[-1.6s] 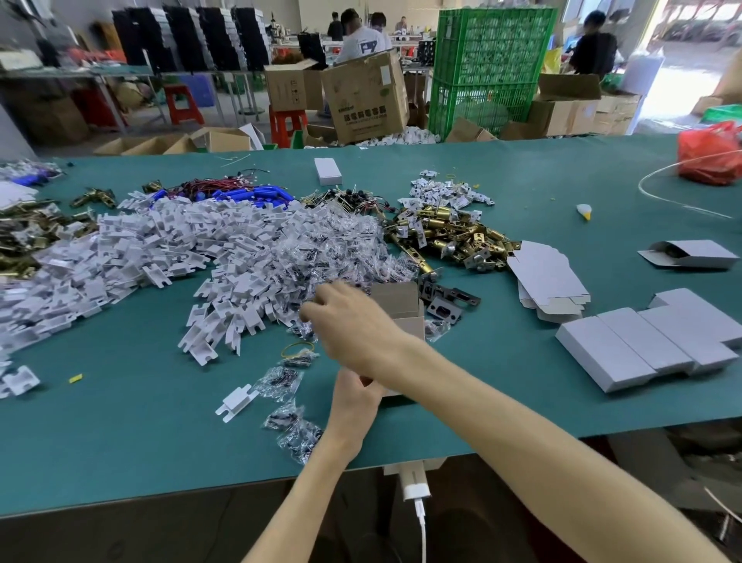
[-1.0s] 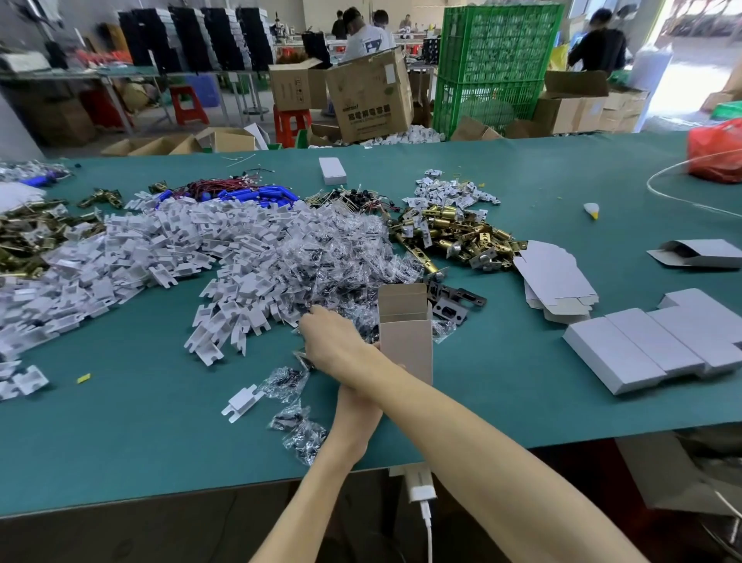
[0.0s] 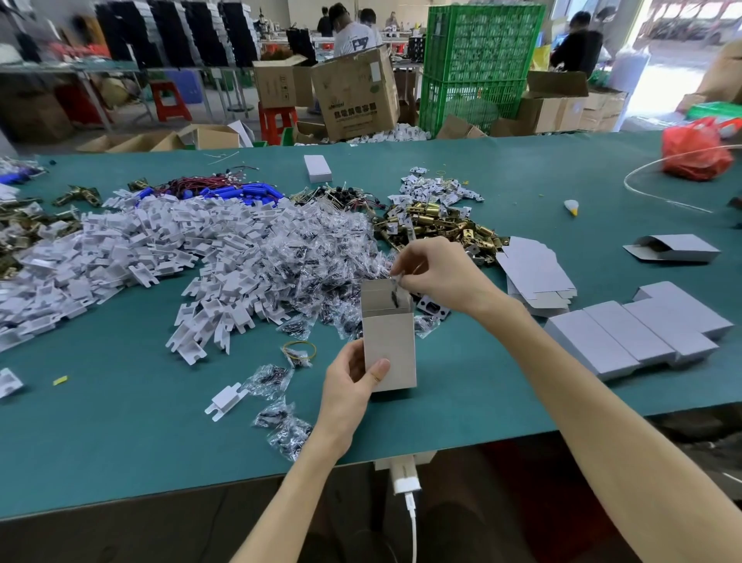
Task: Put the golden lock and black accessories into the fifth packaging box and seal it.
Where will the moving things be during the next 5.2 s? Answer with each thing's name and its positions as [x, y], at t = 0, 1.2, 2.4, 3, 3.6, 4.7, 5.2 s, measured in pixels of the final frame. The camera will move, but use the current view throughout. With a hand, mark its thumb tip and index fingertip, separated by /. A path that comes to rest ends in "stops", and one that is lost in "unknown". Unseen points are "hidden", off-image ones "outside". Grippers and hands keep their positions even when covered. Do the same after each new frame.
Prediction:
white packaging box: [390, 345] [391, 348] [391, 350] [389, 347] [392, 370] [389, 391] [392, 393]
left hand: [387, 359]/[376, 342] [389, 359]/[379, 342] [392, 361]/[381, 343] [391, 358]/[377, 337] [380, 345]/[372, 321] [371, 348]/[353, 322] [372, 347]/[372, 346]
right hand: [403, 279]/[395, 275] [384, 325]/[393, 318] [384, 337]/[388, 325] [405, 313]/[395, 297] [398, 342]/[397, 313] [398, 347]/[390, 349] [397, 347]/[390, 341]

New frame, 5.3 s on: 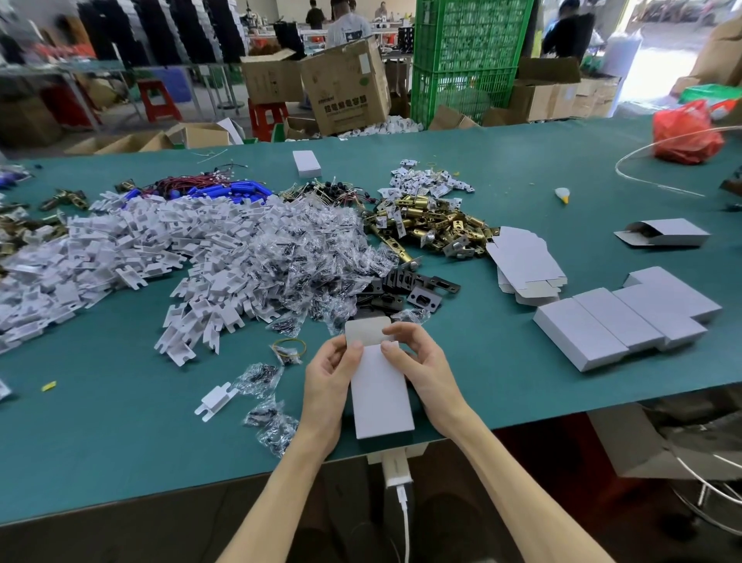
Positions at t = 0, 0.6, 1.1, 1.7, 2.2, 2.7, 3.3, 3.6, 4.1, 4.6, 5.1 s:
white packaging box: [380, 388] [382, 389] [386, 398] [388, 403] [389, 405] [388, 403] [388, 403] [393, 391] [397, 389] [398, 386] [448, 370]
left hand: [362, 342]/[361, 341] [361, 345]/[354, 334] [349, 331]/[348, 358] [362, 349]/[367, 344] [373, 355]/[369, 353] [371, 353]/[368, 351] [369, 351]/[373, 352] [366, 344]/[377, 343] [372, 349]/[381, 341] [370, 347]/[378, 344] [364, 350]/[380, 344]
right hand: [384, 343]/[384, 336] [383, 344]/[385, 346] [375, 352]/[384, 338] [375, 356]/[382, 347] [373, 354]/[377, 346] [381, 360]/[375, 340] [383, 357]/[379, 345] [391, 344]/[388, 341] [393, 344]/[392, 343] [397, 340]/[397, 339] [444, 320]/[441, 322]

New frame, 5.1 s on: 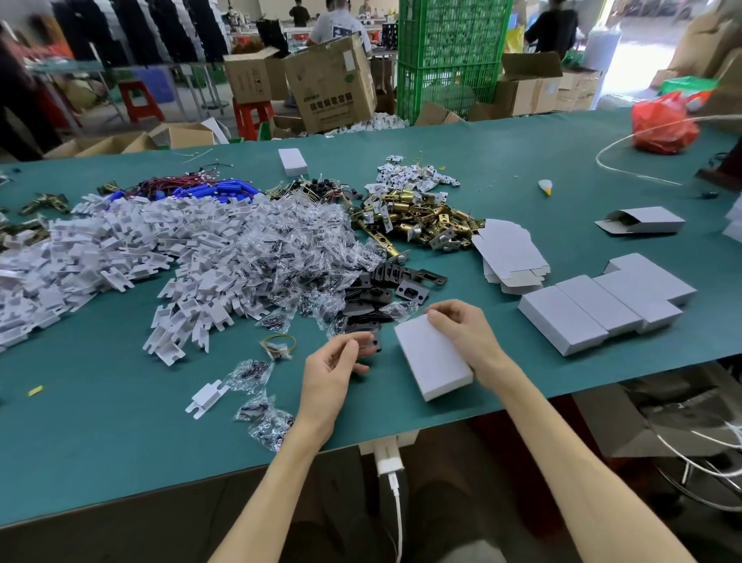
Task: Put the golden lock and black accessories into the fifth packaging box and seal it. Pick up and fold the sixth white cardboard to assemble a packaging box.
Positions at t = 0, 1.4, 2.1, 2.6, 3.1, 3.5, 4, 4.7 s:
white packaging box: [432, 356] [561, 318] stops
white folding cardboard box: [510, 251] [510, 251] [508, 247] [371, 319] [339, 327] [359, 318] [364, 329] [370, 326]
left hand: [353, 343]/[369, 336] [349, 354]/[367, 345] [349, 356]/[368, 348] [337, 329]/[358, 327] [319, 321]/[350, 326] [352, 335]/[329, 323] [350, 341]/[349, 330] [357, 333]/[365, 330]
right hand: [431, 311]/[427, 313] [494, 300]/[485, 293] [510, 290]/[504, 289] [428, 326]/[418, 312] [375, 378]/[373, 349] [377, 363]/[372, 362] [398, 356]/[399, 321] [393, 345]/[406, 325]

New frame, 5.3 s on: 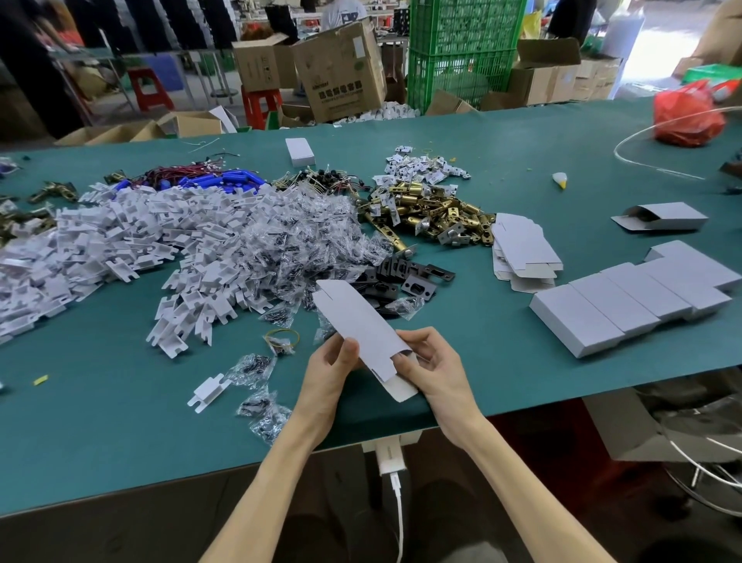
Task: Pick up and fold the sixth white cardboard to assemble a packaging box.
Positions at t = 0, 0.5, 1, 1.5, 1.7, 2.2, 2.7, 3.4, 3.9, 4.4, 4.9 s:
white folding cardboard box: [364, 334] [354, 335] [382, 362] [379, 369] [379, 368] [375, 379] [377, 391] [376, 405] [380, 406] [380, 408] [373, 413]
left hand: [361, 334]/[375, 329] [363, 336]/[365, 338] [390, 347]/[376, 336] [365, 342]/[372, 346] [366, 342]/[371, 340] [363, 333]/[361, 311] [367, 340]/[370, 333] [367, 342]/[367, 343] [364, 339]/[370, 331] [365, 338]/[366, 336] [354, 338]/[361, 340]
right hand: [391, 355]/[399, 343] [382, 358]/[378, 353] [400, 338]/[389, 342] [397, 347]/[397, 336] [398, 347]/[411, 320] [390, 346]/[407, 307] [393, 354]/[395, 324] [392, 348]/[390, 348] [393, 349]/[389, 349] [392, 350]/[388, 349] [381, 354]/[377, 348]

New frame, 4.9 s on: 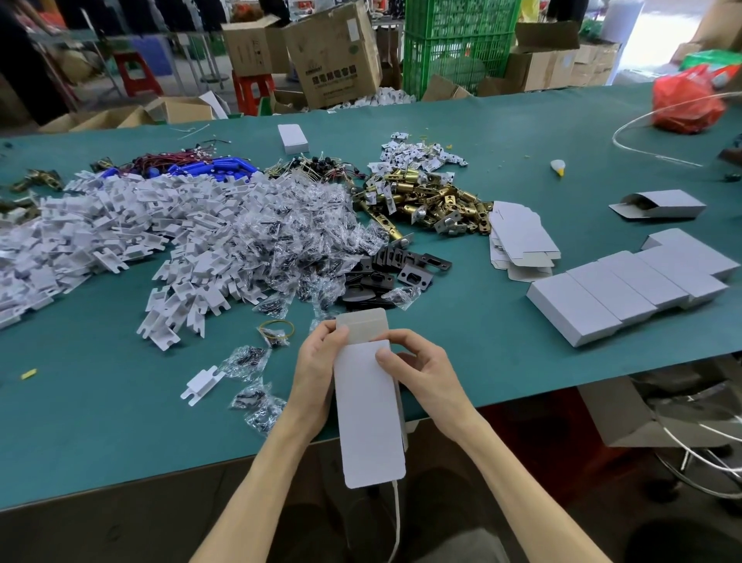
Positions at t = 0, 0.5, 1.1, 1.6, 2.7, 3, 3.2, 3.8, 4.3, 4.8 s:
white folding cardboard box: [370, 404] [371, 406] [394, 406] [396, 409] [408, 420] [409, 419] [410, 417] [400, 400] [399, 399] [393, 380]
left hand: [350, 329]/[357, 331] [349, 342]/[363, 323] [359, 325]/[378, 332] [371, 343]/[375, 337] [378, 346]/[375, 356] [377, 346]/[372, 357] [379, 345]/[375, 358] [369, 338]/[378, 338] [367, 339]/[379, 339] [378, 359]/[382, 324]
right hand: [377, 345]/[374, 339] [378, 348]/[373, 340] [391, 339]/[387, 333] [388, 347]/[387, 329] [390, 353]/[385, 332] [392, 352]/[390, 337] [395, 351]/[393, 340] [400, 338]/[405, 334] [401, 336]/[406, 334] [408, 330]/[405, 334]

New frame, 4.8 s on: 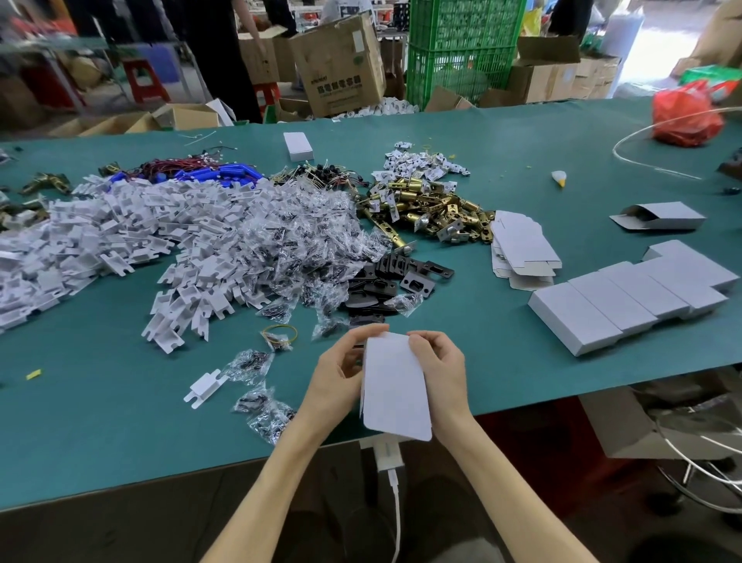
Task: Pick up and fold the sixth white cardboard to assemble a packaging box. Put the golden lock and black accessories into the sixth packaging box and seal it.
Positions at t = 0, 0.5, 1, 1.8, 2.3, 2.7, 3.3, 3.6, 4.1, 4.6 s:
white folding cardboard box: [395, 387] [386, 319] [352, 339] [337, 330] [352, 333] [353, 328] [354, 321] [360, 322] [366, 322] [371, 322]
golden lock latch: [391, 234] [391, 234] [391, 234] [391, 234] [391, 234] [391, 234] [383, 228] [380, 225] [408, 228] [361, 258]
left hand: [381, 365]/[385, 331] [384, 350]/[376, 340] [327, 325]/[351, 327] [318, 324]/[330, 330] [347, 324]/[344, 326] unknown
right hand: [410, 337]/[407, 341] [405, 333]/[397, 336] [374, 350]/[379, 359] [395, 344]/[390, 327] [310, 255]/[308, 245] [258, 311]/[249, 287] [327, 222]/[329, 229] [394, 233]/[400, 232] [400, 224]/[413, 220] [358, 250]/[364, 230]

